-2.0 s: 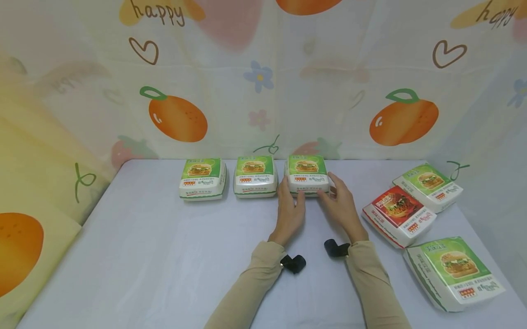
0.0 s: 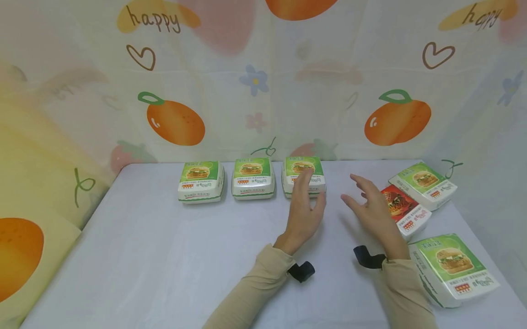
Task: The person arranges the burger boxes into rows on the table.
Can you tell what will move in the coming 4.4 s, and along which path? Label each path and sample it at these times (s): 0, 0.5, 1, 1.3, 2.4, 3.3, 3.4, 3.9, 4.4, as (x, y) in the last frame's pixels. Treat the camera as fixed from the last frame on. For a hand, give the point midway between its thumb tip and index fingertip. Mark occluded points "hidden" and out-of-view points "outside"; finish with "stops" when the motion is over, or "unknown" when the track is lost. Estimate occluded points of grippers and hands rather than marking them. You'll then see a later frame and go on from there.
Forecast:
red burger box: (401, 209) (401, 209) (391, 214) (391, 214) (378, 215) (357, 218) (355, 217) (342, 219) (328, 221)
left hand: (313, 180) (329, 188) (346, 200) (355, 208) (354, 216) (333, 216) (331, 217) (319, 219) (303, 220)
right hand: (340, 185) (361, 188) (382, 195) (390, 198) (385, 207) (364, 209) (363, 210) (351, 211) (336, 214)

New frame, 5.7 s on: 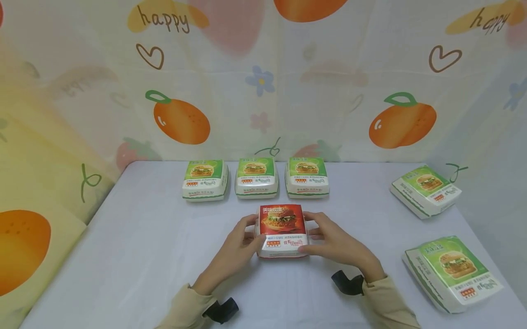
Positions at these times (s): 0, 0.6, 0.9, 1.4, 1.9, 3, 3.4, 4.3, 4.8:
red burger box: (282, 230) (261, 231) (249, 230) (228, 230) (207, 229) (193, 227) stops
left hand: (258, 225) (238, 224) (226, 222) (204, 220) (182, 219) (166, 217) (162, 216) (201, 217) (238, 227)
right hand: (295, 229) (275, 232) (262, 230) (243, 230) (223, 230) (210, 231) (219, 227) (272, 215) (302, 215)

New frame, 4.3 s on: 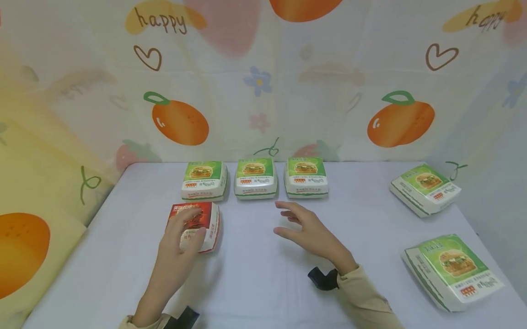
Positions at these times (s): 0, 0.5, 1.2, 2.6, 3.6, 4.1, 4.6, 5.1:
green burger box: (453, 271) (453, 271) (453, 271) (453, 271) (447, 270) (431, 264) (415, 259) (399, 252)
left hand: (199, 218) (237, 228) (271, 239) (336, 248) (375, 258) (385, 257) (383, 253) (369, 245)
right hand: (270, 216) (301, 215) (329, 215) (408, 225) (442, 237) (434, 240) (420, 238) (408, 235)

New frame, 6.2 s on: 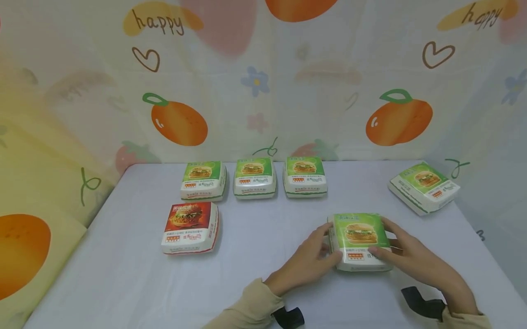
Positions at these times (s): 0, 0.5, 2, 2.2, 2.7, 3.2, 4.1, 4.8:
green burger box: (361, 241) (340, 240) (287, 231) (283, 230) (270, 228) (258, 225) (252, 221) (251, 222)
left hand: (332, 236) (314, 234) (263, 226) (259, 226) (250, 223) (238, 220) (229, 216) (230, 215)
right hand: (369, 232) (348, 229) (299, 230) (295, 229) (282, 227) (271, 225) (264, 223) (265, 223)

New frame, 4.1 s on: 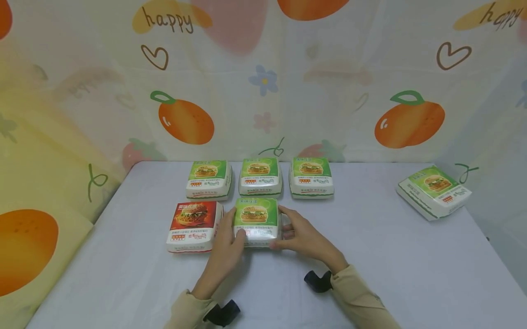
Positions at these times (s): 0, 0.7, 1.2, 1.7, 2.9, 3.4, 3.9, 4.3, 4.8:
left hand: (234, 216) (236, 215) (247, 215) (266, 215) (329, 216) (347, 212) (355, 213) (364, 214) (373, 213)
right hand: (269, 224) (271, 224) (283, 220) (310, 213) (374, 199) (392, 190) (411, 184) (427, 180) (439, 180)

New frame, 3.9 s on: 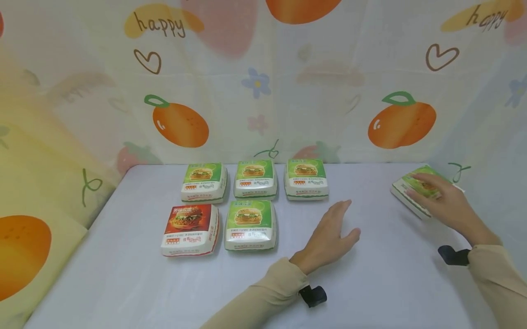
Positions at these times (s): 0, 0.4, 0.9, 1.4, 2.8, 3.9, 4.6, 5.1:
green burger box: (427, 191) (426, 191) (423, 193) (416, 199) (392, 210) (360, 216) (343, 221) (327, 223)
left hand: (349, 213) (358, 214) (367, 213) (369, 213) (367, 214) (336, 214) (319, 216) (304, 214)
right hand: (404, 183) (420, 179) (432, 180) (423, 188) (399, 201) (370, 209) (353, 215) (340, 220)

